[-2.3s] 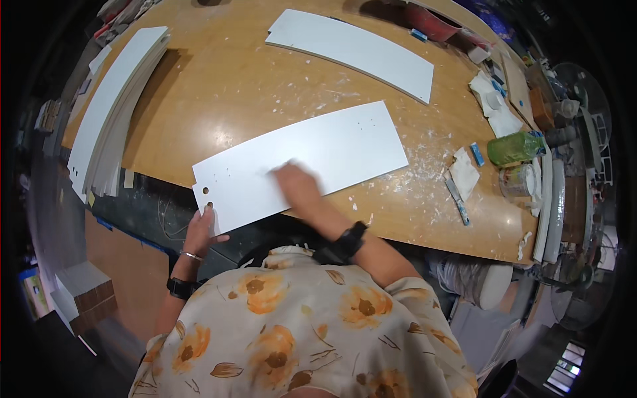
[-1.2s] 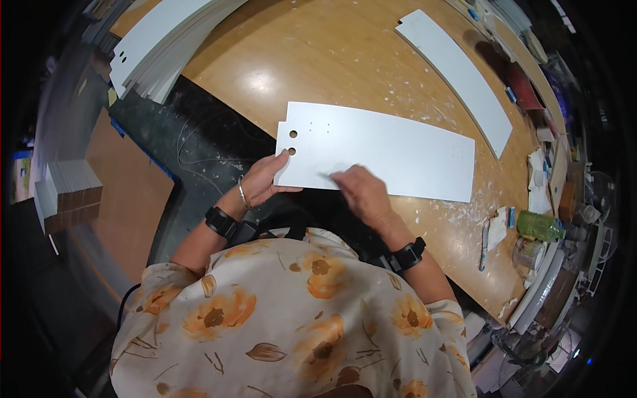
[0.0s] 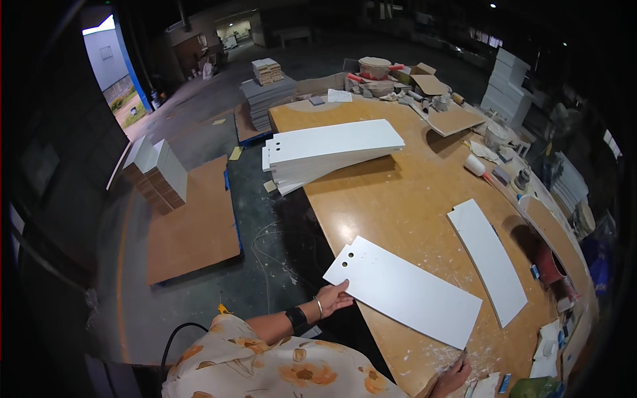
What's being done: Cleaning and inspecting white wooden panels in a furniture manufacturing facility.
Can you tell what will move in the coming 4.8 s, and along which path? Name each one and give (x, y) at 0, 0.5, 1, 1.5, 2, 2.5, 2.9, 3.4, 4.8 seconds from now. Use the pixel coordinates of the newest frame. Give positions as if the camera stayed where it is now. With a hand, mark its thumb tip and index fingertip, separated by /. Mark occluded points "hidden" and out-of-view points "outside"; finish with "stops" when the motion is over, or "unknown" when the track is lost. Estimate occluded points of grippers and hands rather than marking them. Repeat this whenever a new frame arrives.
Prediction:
white notched wooden panel: (408, 294) (406, 277) (343, 134) (339, 142) (339, 135) stops
white notched wooden panel: (490, 261) (490, 261) (490, 261) (490, 261) (490, 261) (493, 273) (491, 270) (489, 271) (406, 296)
thin metal scraper blade: (463, 356) (465, 359) (467, 360) (467, 363) (466, 364) (467, 359) (466, 353) hidden (476, 364)
left hand: (347, 281)/(352, 287) (379, 272)/(383, 270) (318, 140)/(323, 142) (340, 139)/(350, 152) (411, 172)/(412, 181) (450, 243)/(449, 227) (436, 236)/(437, 226) (443, 237)/(441, 226) (323, 253)/(319, 259)
right hand: (462, 361)/(467, 357) (461, 365)/(466, 362) (461, 369)/(465, 365) (462, 372)/(467, 369) (460, 373)/(464, 370) (459, 369)/(465, 366) (459, 361)/(463, 360) (509, 322)/(519, 323) (478, 384)/(496, 383)

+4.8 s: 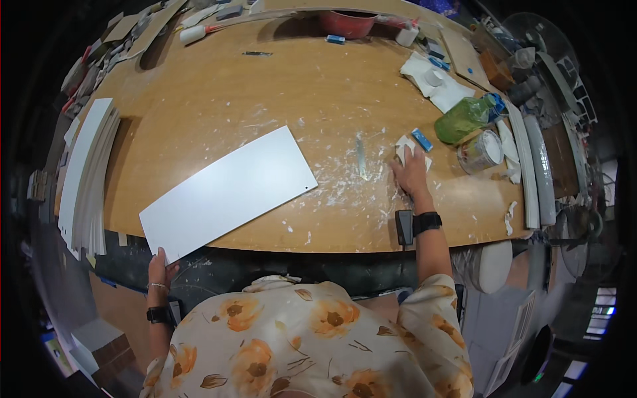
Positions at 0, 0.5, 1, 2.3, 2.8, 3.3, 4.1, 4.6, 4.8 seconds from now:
white notched wooden panel: (229, 191) (225, 193) (201, 199) (209, 206) (228, 196) (228, 194) (219, 201) (232, 204) (229, 203)
thin metal scraper blade: (361, 159) (361, 159) (361, 159) (361, 159) hidden hidden hidden (268, 173) (214, 220)
folded white cloth: (410, 151) (405, 133) (163, 249) (316, 147) (369, 147) (433, 161) stops
left hand: (158, 248)/(166, 252) (166, 241)/(175, 244) (140, 242)/(174, 237) (175, 252)/(185, 252) (169, 251)/(177, 249) (187, 239)/(189, 237) (186, 246)/(198, 247) (192, 253)/(203, 255) (190, 255)/(201, 258)
right hand: (395, 163)/(410, 146) (414, 128)/(402, 118) (181, 260)/(164, 252) (296, 165)/(295, 146) (358, 159)/(359, 143) (366, 156)/(365, 148) (351, 145)/(356, 144) (278, 175)/(278, 172) (234, 213)/(233, 211)

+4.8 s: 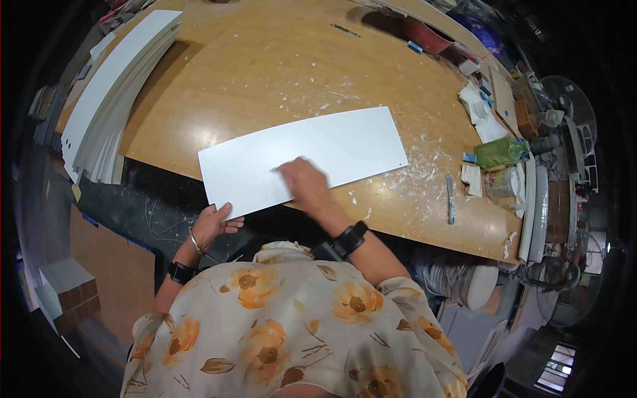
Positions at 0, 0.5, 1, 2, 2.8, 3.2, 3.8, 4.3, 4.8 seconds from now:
white notched wooden panel: (304, 157) (306, 159) (310, 153) (309, 154) (300, 150) (303, 152) (301, 152) (339, 176) (332, 175)
thin metal scraper blade: (277, 170) (360, 135) (208, 191) (345, 173) (398, 140) (421, 167) stops
narrow blue-gray putty knife: (450, 198) (450, 198) (450, 198) (450, 198) (450, 198) (450, 187) (441, 198) (394, 258) (389, 262)
left hand: (230, 202)/(237, 208) (232, 202)/(240, 210) (250, 201)/(259, 209) (237, 191)/(233, 164) (207, 220)/(210, 182) (237, 221)/(213, 178) (305, 214)/(301, 223) (343, 179)/(355, 157) (346, 160)/(356, 138)
right hand: (299, 170)/(296, 167) (364, 142)/(365, 138) (230, 181)/(224, 179) (351, 182)/(350, 175) (396, 150)/(397, 145) (443, 195)/(452, 186) (431, 206)/(431, 200) (389, 257)/(386, 264) (383, 261)/(378, 266)

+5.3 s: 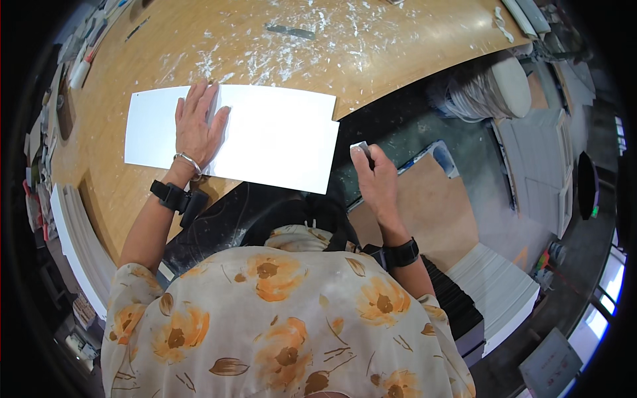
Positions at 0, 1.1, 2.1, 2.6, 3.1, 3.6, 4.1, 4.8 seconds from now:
narrow blue-gray putty knife: (361, 151) (347, 136) (353, 136) (350, 143) (346, 141) (351, 145) (339, 149) (354, 174)
right hand: (358, 151)/(362, 157) (349, 161)/(349, 137) (361, 157)/(355, 135) (353, 166)/(351, 142) (351, 165)/(348, 146) (353, 165)/(354, 143) (353, 172)/(346, 153) (351, 187)/(349, 167)

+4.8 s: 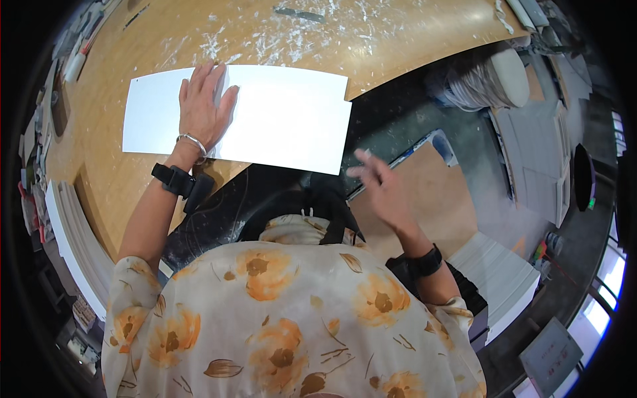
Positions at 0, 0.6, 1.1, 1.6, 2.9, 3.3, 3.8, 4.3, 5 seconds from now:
white notched wooden panel: (237, 114) (226, 113) (214, 120) (156, 131) (188, 137) (188, 141) (176, 141) (177, 133) (217, 148)
thin metal scraper blade: (299, 14) (299, 14) (299, 14) (290, 19) (136, 190) (152, 182) (160, 212) (172, 247) outside
narrow blue-gray putty knife: (364, 156) (329, 158) (409, 10) stops
left hand: (232, 90)/(220, 67) (233, 143)/(233, 136) (264, 171)/(273, 172) (186, 228)/(164, 206) (195, 227)/(206, 214) (195, 239)/(205, 220) (167, 251)/(198, 215) (167, 247)/(199, 212) (212, 261)/(217, 252)
right hand: (362, 170)/(359, 150) (338, 173)/(330, 157) (349, 14)/outside (322, 20)/(315, 15) (163, 157)/(159, 158) (182, 152)/(176, 151) (236, 227)/(232, 233) (208, 211)/(199, 214) outside

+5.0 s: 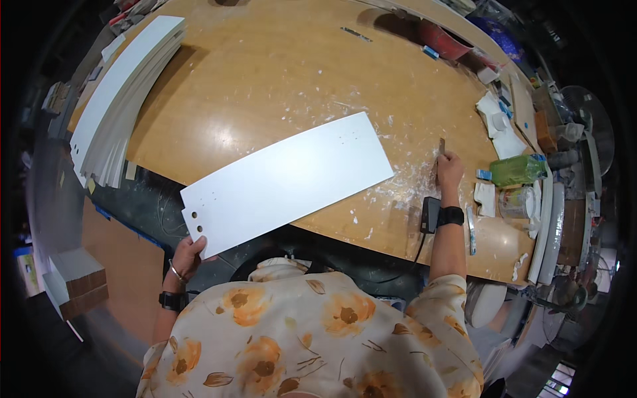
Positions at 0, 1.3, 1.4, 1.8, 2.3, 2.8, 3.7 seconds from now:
white notched wooden panel: (291, 181) (276, 189) (277, 190) (275, 187) (284, 175) (281, 176) (282, 181)
thin metal scraper blade: (442, 147) (425, 150) (425, 150) (425, 150) (430, 140) (390, 142) (300, 170)
left hand: (204, 237)/(210, 234) (194, 215)/(199, 215) (195, 214)/(200, 214) (183, 214)/(191, 213) (186, 214)/(195, 215) (186, 215)/(194, 216) (195, 212)/(201, 211)
right hand: (442, 156)/(443, 153) (382, 173)/(385, 171) (378, 174)/(384, 172) (400, 164)/(402, 163) (428, 148)/(433, 143) (399, 154)/(398, 149) (319, 179)/(318, 177)

